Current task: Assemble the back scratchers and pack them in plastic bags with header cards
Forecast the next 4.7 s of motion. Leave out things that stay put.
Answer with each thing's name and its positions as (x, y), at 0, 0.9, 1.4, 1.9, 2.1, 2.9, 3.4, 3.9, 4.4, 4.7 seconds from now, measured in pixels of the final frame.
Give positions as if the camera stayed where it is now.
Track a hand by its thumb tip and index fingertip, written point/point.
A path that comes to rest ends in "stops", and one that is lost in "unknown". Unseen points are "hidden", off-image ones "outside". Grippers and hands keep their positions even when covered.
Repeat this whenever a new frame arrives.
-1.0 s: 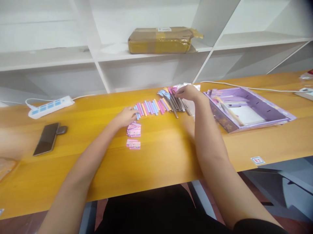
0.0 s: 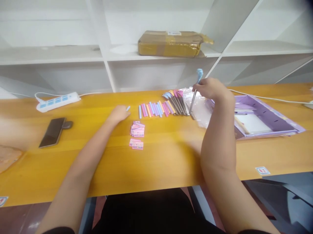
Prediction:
light blue handle sleeve: (128, 109) (121, 82) (123, 79) (127, 77) (127, 78) (95, 63) (85, 64) (94, 68) (114, 75) (118, 78)
metal scratcher rod with blue claw: (180, 106) hidden hidden hidden hidden (158, 45) (156, 64) (160, 68) (156, 78) (153, 82)
left hand: (129, 113)/(126, 113) (112, 89)/(117, 89) (115, 87)/(120, 88) (113, 84)/(124, 87) (112, 86)/(125, 87) (85, 69)/(99, 68) (77, 64)/(91, 69) (94, 69)/(99, 73) (110, 74)/(116, 78) (115, 76)/(121, 80)

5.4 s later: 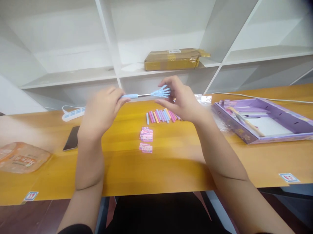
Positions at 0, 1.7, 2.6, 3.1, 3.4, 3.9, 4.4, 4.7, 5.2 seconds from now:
light blue handle sleeve: (129, 97) (68, 92) (89, 95) (89, 95) (85, 96) hidden hidden hidden hidden
metal scratcher rod with blue claw: (154, 94) (166, 75) (164, 78) (165, 77) (165, 77) (143, 96) (143, 99) (141, 101) (142, 97)
left hand: (130, 97)/(123, 104) (68, 94)/(72, 97) (85, 98)/(89, 99) (84, 98)/(89, 101) (83, 98)/(87, 102) (122, 106)/(127, 109) (121, 106)/(126, 110) (119, 107)/(124, 110) (116, 103)/(120, 107)

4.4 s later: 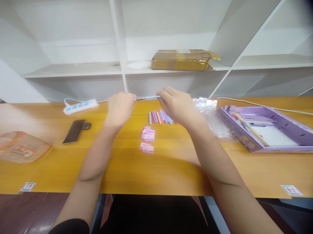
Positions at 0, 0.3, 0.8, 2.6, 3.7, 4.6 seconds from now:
metal scratcher rod with blue claw: (149, 98) (146, 99) (148, 95) (186, 76) (177, 74) (146, 100)
left hand: (125, 103)/(130, 107) (123, 103)/(128, 107) (120, 99)/(125, 104) (91, 92)/(84, 95) (88, 91)/(82, 95) (126, 102)/(129, 107)
right hand: (162, 97)/(159, 101) (158, 100)/(155, 102) (167, 95)/(159, 96) (258, 70)/(264, 63) (255, 66)/(247, 67) (156, 98)/(154, 101)

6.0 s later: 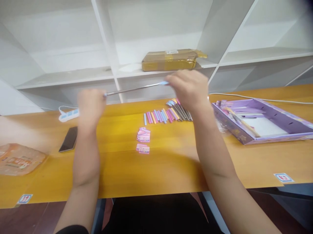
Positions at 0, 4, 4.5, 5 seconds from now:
metal scratcher rod with blue claw: (139, 88) (135, 101) (136, 101) (133, 93)
clear plastic bag: hidden hidden (205, 115) (200, 99)
left hand: (98, 98)/(102, 102) (123, 109)/(119, 115) (125, 111)/(123, 116) (123, 105)/(129, 100)
right hand: (170, 80)/(165, 81) (163, 103)/(162, 99) (200, 113)/(213, 110) unknown

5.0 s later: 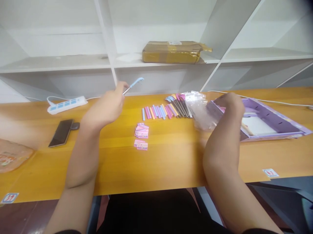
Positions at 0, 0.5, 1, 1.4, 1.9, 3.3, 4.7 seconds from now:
light blue handle sleeve: hidden (138, 101) (137, 119) (141, 122) (185, 101) hidden hidden
metal scratcher rod with blue claw: (133, 84) (151, 86) (157, 85) (153, 80) (186, 54) (157, 97) (153, 93)
clear plastic bag: (203, 95) (201, 59) (146, 75) (145, 74) (90, 55) (53, 52) (54, 51)
left hand: (121, 98)/(127, 93) (150, 104)/(148, 107) (164, 104)/(155, 107) (166, 105)/(158, 107) (132, 73)/(128, 83) (139, 75)/(133, 84) (143, 79)/(140, 82)

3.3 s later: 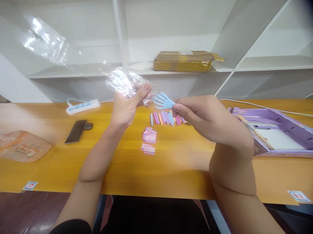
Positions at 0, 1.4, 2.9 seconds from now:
metal scratcher rod with blue claw: (169, 103) (165, 99) (141, 87)
left hand: (154, 83)/(147, 91) (158, 87)/(154, 89) (147, 79)/(149, 86)
right hand: (172, 106)/(186, 122) (166, 102)/(162, 102) (166, 102)/(177, 114)

